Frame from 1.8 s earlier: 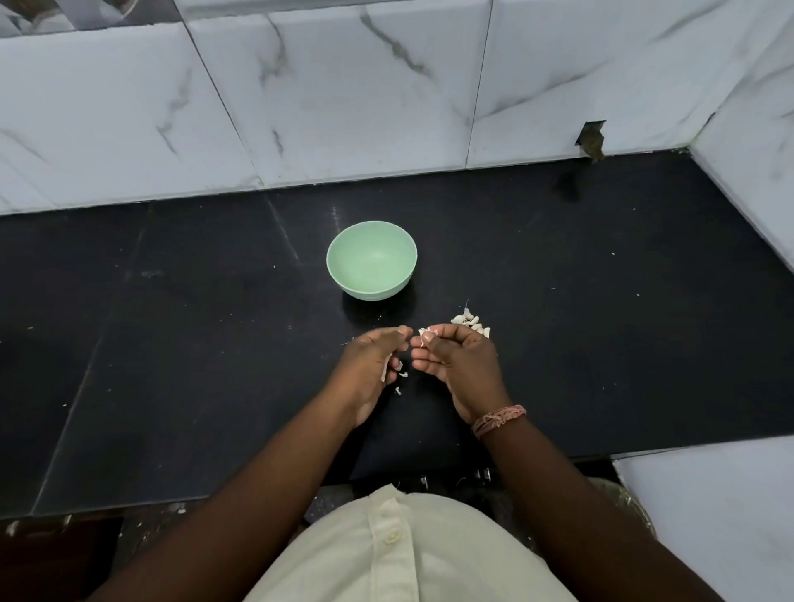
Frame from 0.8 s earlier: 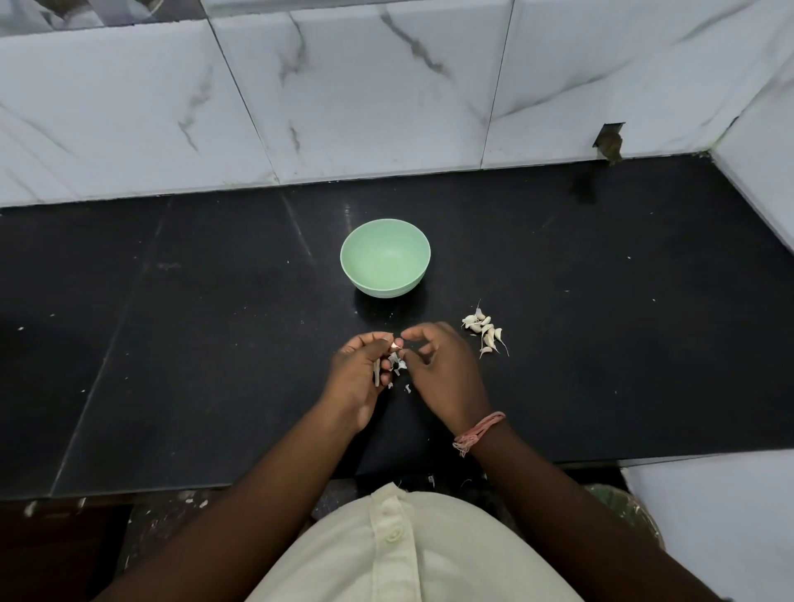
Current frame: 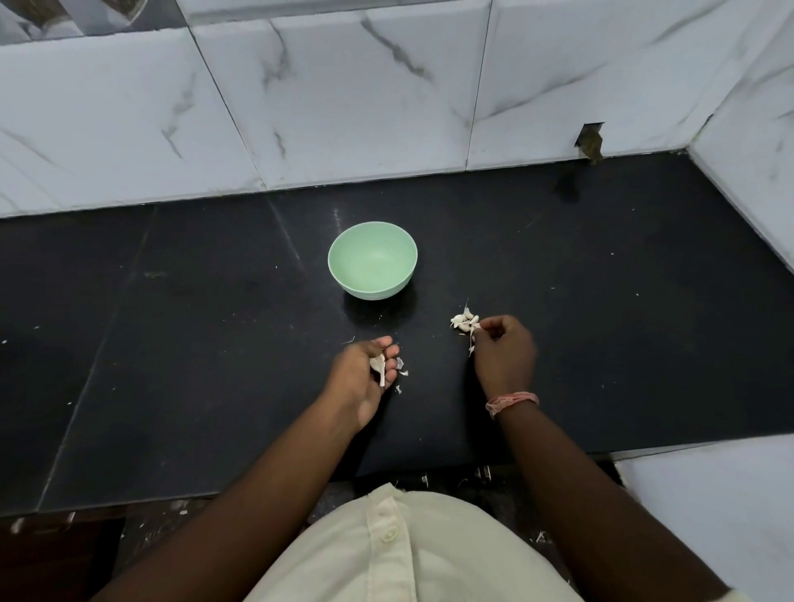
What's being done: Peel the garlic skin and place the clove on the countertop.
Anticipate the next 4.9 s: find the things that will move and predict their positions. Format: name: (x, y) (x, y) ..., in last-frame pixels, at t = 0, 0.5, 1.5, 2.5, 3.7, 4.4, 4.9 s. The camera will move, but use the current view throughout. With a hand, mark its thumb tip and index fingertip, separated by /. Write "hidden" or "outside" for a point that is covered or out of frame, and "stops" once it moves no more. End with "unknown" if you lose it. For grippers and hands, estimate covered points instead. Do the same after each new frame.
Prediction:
partial garlic bulb: (378, 365) (384, 349) (371, 357) (371, 356) (386, 345) (382, 349) (363, 357)
left hand: (381, 356)/(395, 343) (389, 358)/(394, 332) (388, 353)/(392, 348) (390, 350)/(392, 345) (385, 354)/(387, 344) (379, 355)/(384, 350) (360, 361)/(373, 346)
right hand: (482, 330)/(479, 325) (392, 351)/(392, 347) (397, 353)/(403, 344) (401, 349)/(397, 344) (395, 348)/(392, 345) stops

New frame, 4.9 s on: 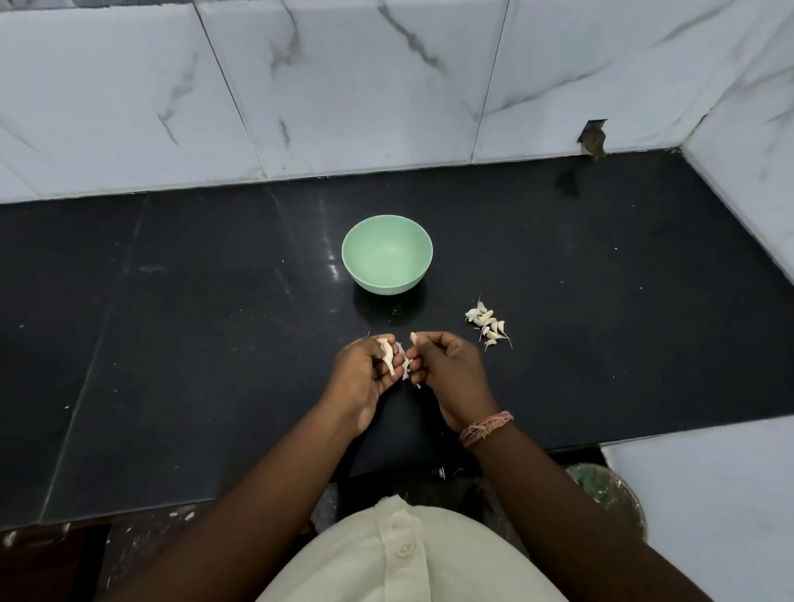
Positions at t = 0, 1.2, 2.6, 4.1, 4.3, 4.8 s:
partial garlic bulb: (386, 353) (413, 338) (411, 359) (398, 355) (404, 353) (489, 353)
left hand: (383, 357)/(396, 341) (416, 342)/(420, 332) (403, 365)/(407, 358) (388, 356)/(392, 348) (391, 354)/(391, 346) (395, 367)/(399, 348)
right hand: (419, 341)/(410, 344) (422, 336)/(417, 340) (419, 353)/(411, 358) (403, 358)/(399, 357) (416, 354)/(408, 355) (481, 336)/(483, 331)

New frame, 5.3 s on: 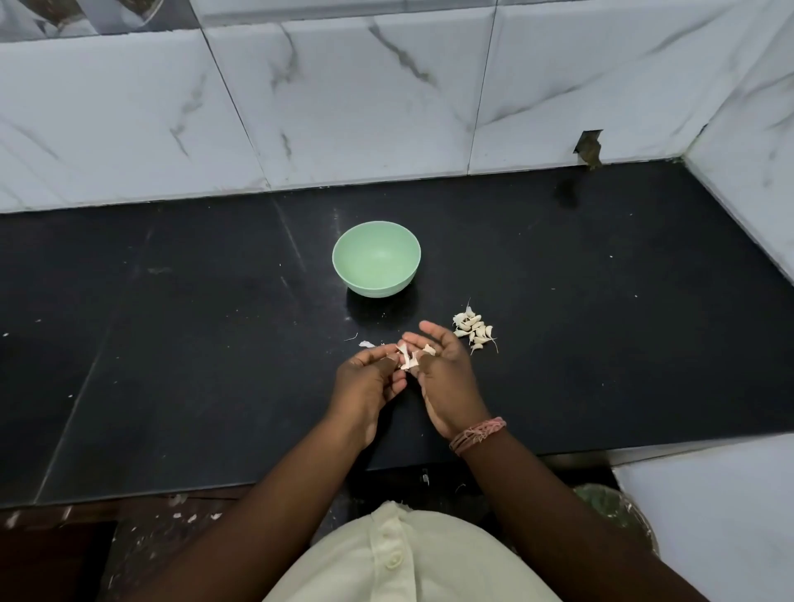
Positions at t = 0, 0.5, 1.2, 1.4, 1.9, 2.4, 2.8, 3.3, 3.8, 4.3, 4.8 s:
partial garlic bulb: (408, 359) (388, 357) (386, 339) (385, 345) (379, 347) (378, 352) (387, 349) (385, 349) (380, 351) (389, 354) (392, 350)
left hand: (397, 361)/(401, 352) (394, 364)/(394, 350) (387, 353)/(388, 344) (384, 350)/(387, 345) (378, 345)/(380, 343) (371, 347)/(378, 345) (370, 353)/(372, 344) (382, 352)/(384, 347) (371, 349)/(378, 343) (385, 350)/(388, 342) (388, 349)/(388, 343)
right hand: (420, 360)/(419, 329) (395, 349)/(387, 335) (393, 345)/(391, 343) (394, 347)/(388, 344) (384, 353)/(378, 349) (385, 353)/(376, 350) (393, 350)/(389, 344) (386, 353)/(385, 350) (390, 347)/(383, 342) (404, 354)/(396, 349) (401, 350)/(398, 348)

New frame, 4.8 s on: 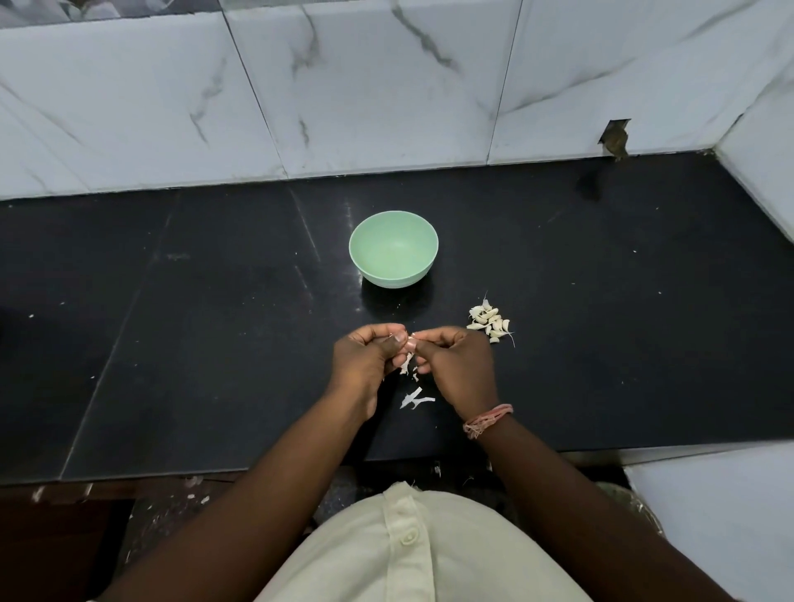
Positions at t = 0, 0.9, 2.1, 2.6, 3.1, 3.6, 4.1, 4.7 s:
partial garlic bulb: (408, 341) (391, 341) (414, 342) (405, 350) (404, 354) (404, 354) hidden hidden
pile of garlic skins: (412, 379) (412, 379) (412, 379) (412, 379) (412, 379) (412, 379) (354, 330) (359, 364)
garlic clove: (412, 340) (410, 337) (421, 340) (445, 334) (503, 326) hidden hidden hidden
left hand: (404, 340)/(404, 334) (403, 344)/(400, 336) (410, 346)/(414, 335) (391, 347)/(401, 335) (400, 348)/(405, 325) (375, 345)/(379, 331) (333, 347)/(335, 321) (332, 334)/(332, 330)
right hand: (417, 342)/(414, 340) (421, 338)/(413, 342) (424, 347)/(425, 326) (450, 339)/(445, 326) (511, 305)/(500, 296) (425, 362)/(431, 346) (347, 354)/(372, 314) (356, 325)/(358, 332)

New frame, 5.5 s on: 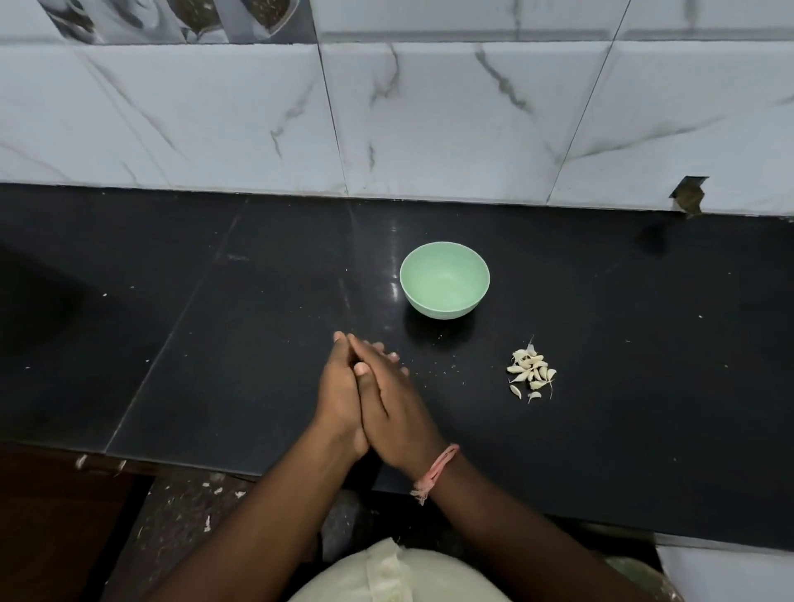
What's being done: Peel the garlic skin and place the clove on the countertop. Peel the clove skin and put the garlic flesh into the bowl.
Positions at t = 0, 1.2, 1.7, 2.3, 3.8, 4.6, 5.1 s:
pile of garlic skins: hidden (384, 403) (339, 393) (419, 386) stops
garlic clove: hidden hidden hidden hidden hidden (513, 361) (448, 349)
left hand: (349, 333)/(388, 349) (363, 347)/(382, 352) (356, 337)/(391, 353) (487, 376)/(494, 359) (496, 368)/(504, 356) (508, 364)/(513, 359) (449, 359)/(448, 349)
right hand: (361, 371)/(350, 344) (400, 374)/(401, 356) (361, 362)/(366, 344) (521, 398)/(527, 378) (537, 369)/(531, 357) (516, 365)/(512, 361) (458, 349)/(454, 351)

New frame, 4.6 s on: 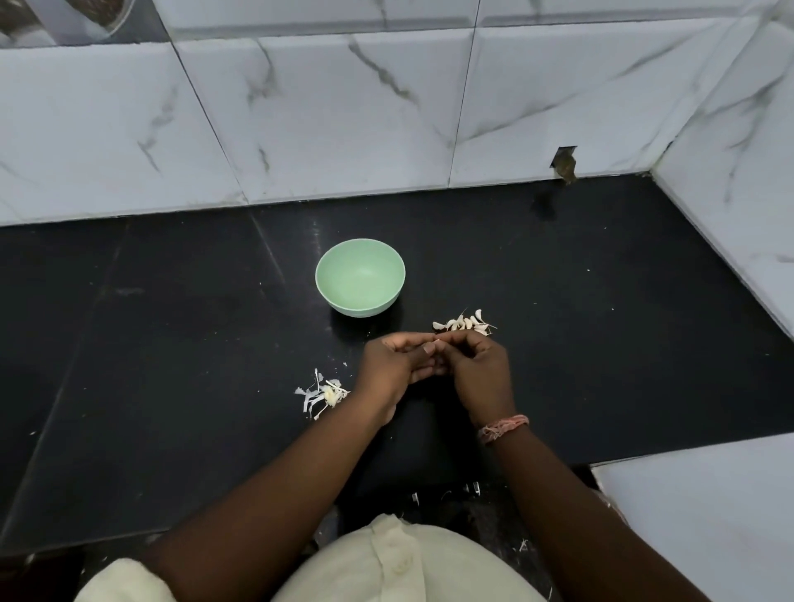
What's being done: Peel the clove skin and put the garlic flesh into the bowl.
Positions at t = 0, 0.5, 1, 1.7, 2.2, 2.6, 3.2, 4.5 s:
garlic clove: (437, 345) (374, 348) (374, 357) (378, 359) (376, 359) (377, 355) (364, 355) (358, 354)
left hand: (432, 350)/(437, 343) (376, 357)/(373, 347) (379, 362)/(378, 350) (376, 366)/(377, 351) (375, 361)/(378, 352) (377, 361)/(379, 350) (365, 363)/(366, 349) (355, 361)/(358, 345)
right hand: (440, 348)/(436, 345) (384, 345)/(380, 348) (377, 348)/(382, 358) (388, 350)/(384, 357) (380, 354)/(383, 357) (382, 351)/(383, 354) (378, 357)/(377, 360) (376, 350)/(369, 352)

